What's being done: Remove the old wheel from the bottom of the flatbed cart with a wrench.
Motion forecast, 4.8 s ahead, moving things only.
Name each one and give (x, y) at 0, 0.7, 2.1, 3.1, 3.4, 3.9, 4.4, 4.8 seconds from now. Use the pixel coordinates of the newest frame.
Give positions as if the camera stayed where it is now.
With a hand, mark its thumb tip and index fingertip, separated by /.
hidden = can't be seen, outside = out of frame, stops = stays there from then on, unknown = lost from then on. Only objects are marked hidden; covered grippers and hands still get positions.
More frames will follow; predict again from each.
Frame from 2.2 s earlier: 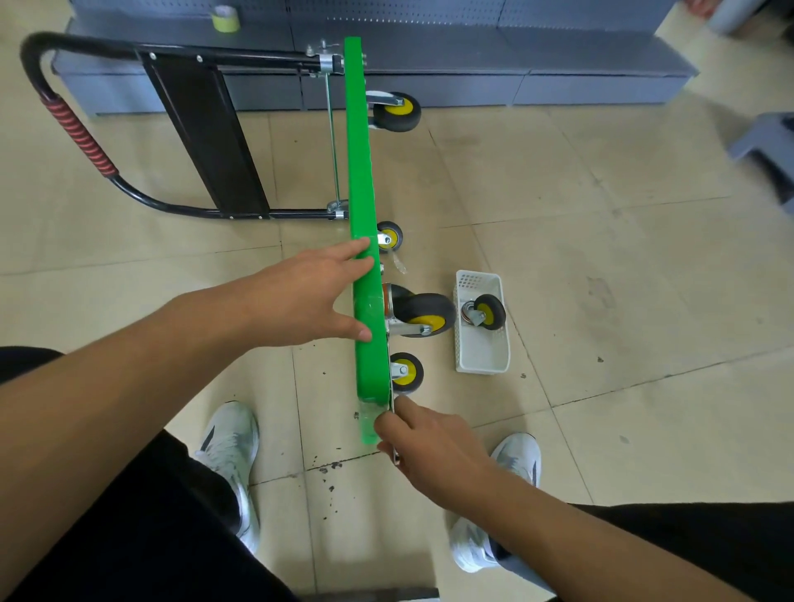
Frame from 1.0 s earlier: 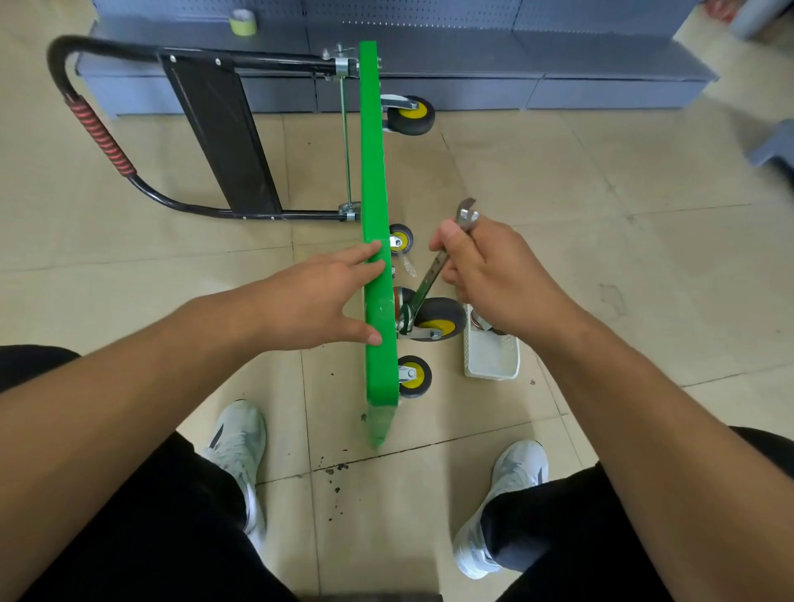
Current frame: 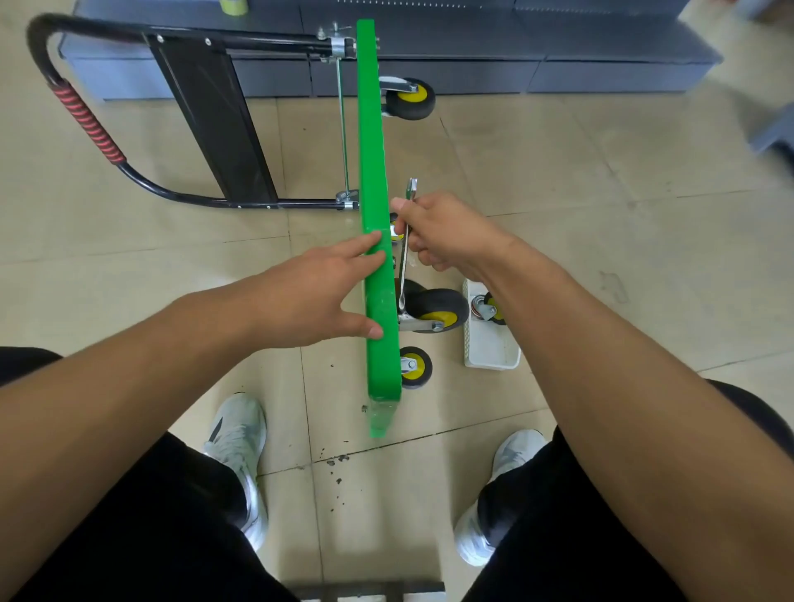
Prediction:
metal wrench: (406, 248) (415, 256) (464, 307) (414, 249) (408, 252) (416, 260) (410, 424) (428, 394)
right hand: (399, 198)/(400, 228) (400, 243)/(403, 258) (475, 275)/(476, 296) (404, 187)/(411, 226) (397, 197)/(404, 232) (390, 246)/(397, 259) (389, 433)/(403, 418) (410, 418)/(426, 409)

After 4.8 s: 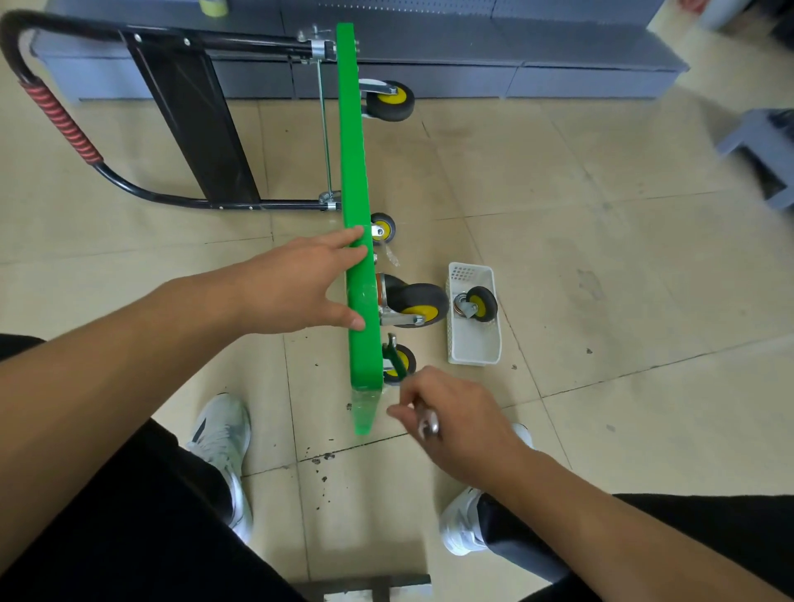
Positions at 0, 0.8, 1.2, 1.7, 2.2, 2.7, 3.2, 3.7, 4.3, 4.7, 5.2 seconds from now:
metal wrench: (408, 384) (410, 241) (398, 242) (392, 245) (405, 321) (423, 346) (440, 308) (413, 334) (407, 331) (400, 307) (397, 303)
left hand: (366, 324)/(368, 242) (367, 323)/(369, 241) (367, 323)/(369, 243) (365, 323)/(369, 242) (365, 323)/(368, 242) (366, 327)/(367, 243) (366, 328)/(369, 244) (366, 328)/(369, 243) (366, 328)/(368, 242) (369, 329)/(369, 244) (398, 349)/(393, 256)
right hand: (391, 407)/(406, 399) (414, 181)/(412, 220) (389, 185)/(394, 222) (382, 199)/(384, 232) (379, 318)/(385, 321) (417, 349)/(415, 342) (455, 294)/(450, 302) (405, 331)/(404, 325) (387, 333)/(395, 324) (384, 310)/(393, 305) (379, 317)/(392, 291)

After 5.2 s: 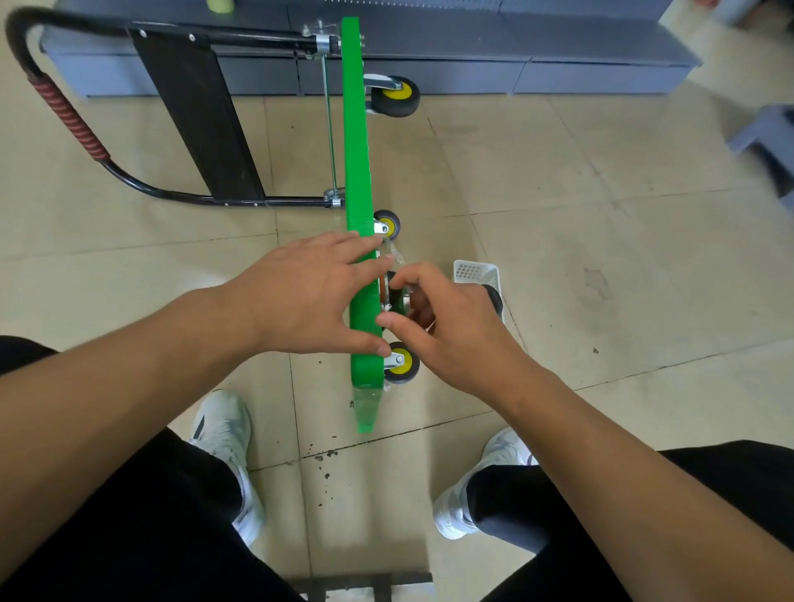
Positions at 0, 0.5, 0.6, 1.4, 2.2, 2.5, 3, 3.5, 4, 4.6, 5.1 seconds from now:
metal wrench: (399, 300) (405, 310) (407, 312) (408, 360) (403, 373) (403, 372) (406, 388) (413, 379) (414, 388) (395, 393) (392, 409)
left hand: (399, 346)/(396, 253) (395, 358)/(400, 263) (390, 362)/(400, 264) (404, 358)/(383, 253) (402, 342)/(363, 258) (399, 341)/(370, 272) (395, 340)/(362, 274) (391, 340)/(368, 299) (409, 330)/(368, 263) (400, 333)/(370, 266) (402, 333)/(371, 265)
right hand: (380, 314)/(394, 288) (385, 321)/(395, 300) (391, 320)/(401, 300) (400, 380)/(404, 353) (396, 398)/(402, 371) (400, 402)/(403, 374) (399, 400)/(400, 374) (405, 398)/(408, 374) (402, 400)/(405, 376) (386, 422)/(393, 404) (385, 441)/(389, 432)

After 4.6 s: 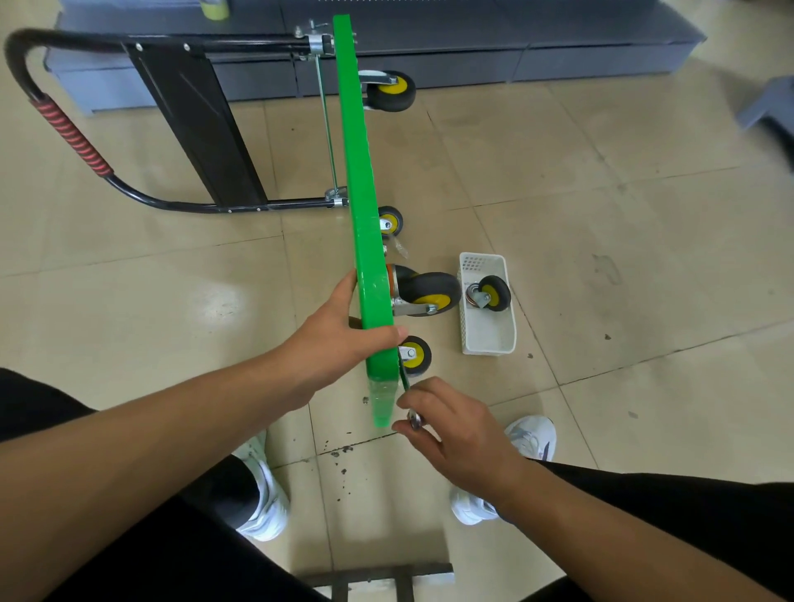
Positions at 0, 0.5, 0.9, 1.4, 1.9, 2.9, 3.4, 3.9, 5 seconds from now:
metal wrench: (406, 386) (403, 403) (416, 386) (430, 377) (428, 311) (420, 346) (410, 390) (422, 374) (428, 352)
right hand: (398, 415)/(404, 397) (398, 434)/(401, 425) (417, 424)/(411, 410) (439, 404)/(435, 395) (440, 300)/(431, 307) (421, 357)/(416, 351) (404, 420)/(406, 404) (417, 391)/(415, 354) (423, 359)/(428, 341)

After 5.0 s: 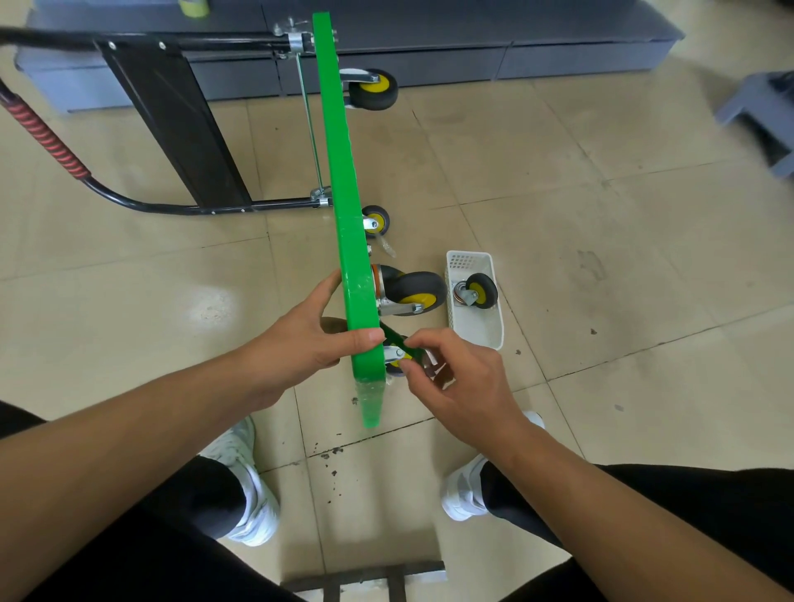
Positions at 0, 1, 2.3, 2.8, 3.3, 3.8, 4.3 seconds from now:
metal wrench: (412, 351) (410, 342) (428, 319) (419, 314) (417, 316) (407, 336) (397, 381)
right hand: (407, 358)/(412, 340) (405, 351)/(408, 329) (430, 317)/(428, 305) (429, 311)/(422, 302) (424, 318)/(417, 304) (401, 341)/(397, 320) (401, 385)/(392, 369)

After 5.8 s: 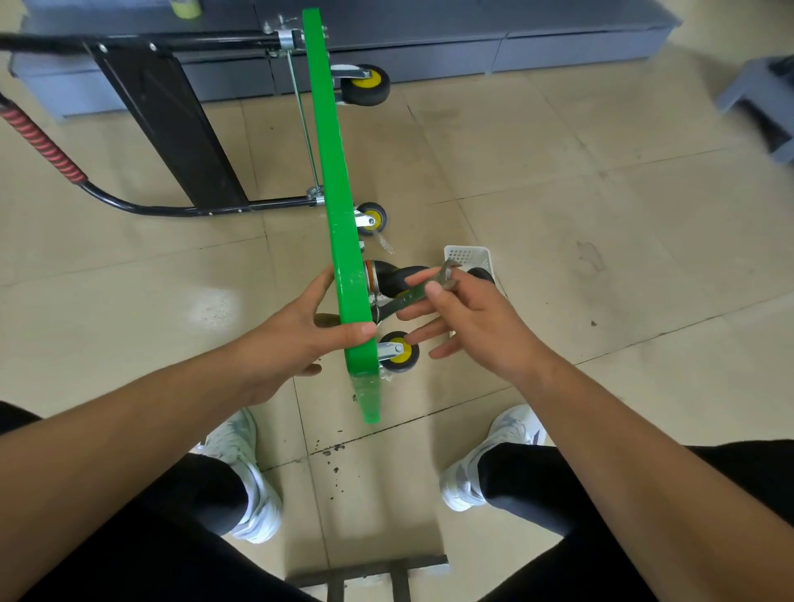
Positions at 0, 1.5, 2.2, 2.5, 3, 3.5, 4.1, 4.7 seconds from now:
metal wrench: (414, 293) (397, 371) (407, 364) (423, 331) (408, 307) (393, 296) (398, 372) (390, 400)
right hand: (430, 285)/(409, 282) (396, 392)/(390, 359) (405, 378)/(398, 361) (428, 340)/(418, 321) (406, 310)/(398, 304) (384, 302)/(382, 294) (394, 383)/(384, 353) (387, 397)/(380, 379)

